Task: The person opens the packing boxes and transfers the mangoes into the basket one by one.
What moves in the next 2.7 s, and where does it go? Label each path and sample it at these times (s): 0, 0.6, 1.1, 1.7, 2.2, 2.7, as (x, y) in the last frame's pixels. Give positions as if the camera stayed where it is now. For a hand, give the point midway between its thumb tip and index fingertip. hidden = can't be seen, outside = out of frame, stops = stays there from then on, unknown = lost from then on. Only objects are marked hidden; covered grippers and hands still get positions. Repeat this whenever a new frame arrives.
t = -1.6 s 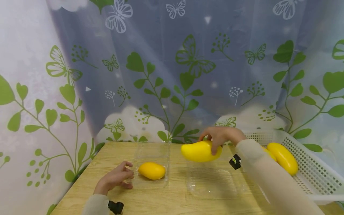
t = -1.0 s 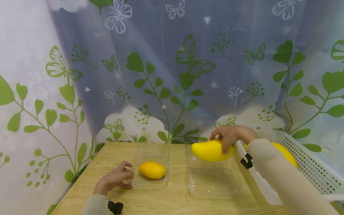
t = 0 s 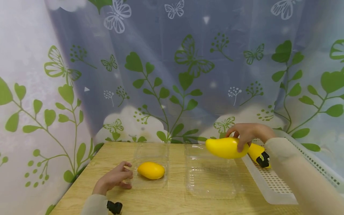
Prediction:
large yellow mango: (227, 148) (237, 147) (247, 145) (259, 147) (268, 151) (272, 155)
right hand: (228, 143) (239, 141) (248, 139) (260, 141) (268, 144) (274, 147)

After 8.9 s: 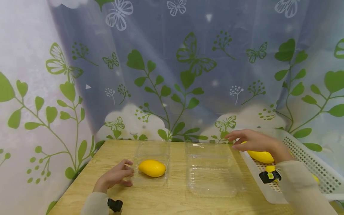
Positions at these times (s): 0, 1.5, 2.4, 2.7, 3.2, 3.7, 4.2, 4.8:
right hand: (225, 141) (189, 148) (172, 156) (167, 157) (161, 158) (156, 160) (153, 163) (149, 165)

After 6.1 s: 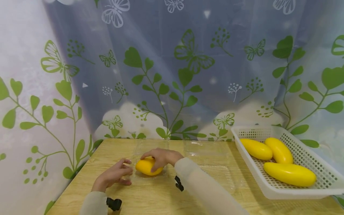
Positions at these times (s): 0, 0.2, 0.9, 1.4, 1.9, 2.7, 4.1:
small orange-yellow mango: (149, 167) (149, 165) (151, 164) (154, 163) (158, 163) (165, 162) (177, 154)
right hand: (148, 162) (148, 161) (150, 160) (153, 159) (156, 159) (163, 157) (174, 149)

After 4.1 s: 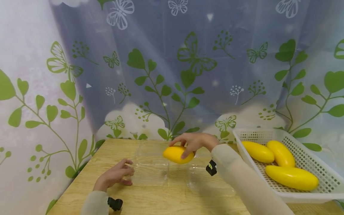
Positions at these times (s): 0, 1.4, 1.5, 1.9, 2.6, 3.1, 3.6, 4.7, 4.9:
small orange-yellow mango: (178, 155) (192, 153) (193, 153) (197, 153) (203, 152) (210, 152) (215, 152) (229, 153) (231, 154)
right hand: (176, 150) (188, 148) (189, 148) (193, 148) (199, 147) (205, 147) (210, 147) (223, 148) (225, 148)

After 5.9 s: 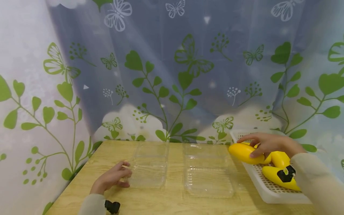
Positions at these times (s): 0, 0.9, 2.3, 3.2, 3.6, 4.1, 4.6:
small orange-yellow mango: (246, 153) (261, 156) (268, 172) (270, 181) stops
left hand: (133, 166) (133, 166) (133, 166) (133, 166) (133, 165) (132, 156) unknown
right hand: (239, 147) (253, 148) (255, 163) (257, 166) (254, 162) (253, 152) unknown

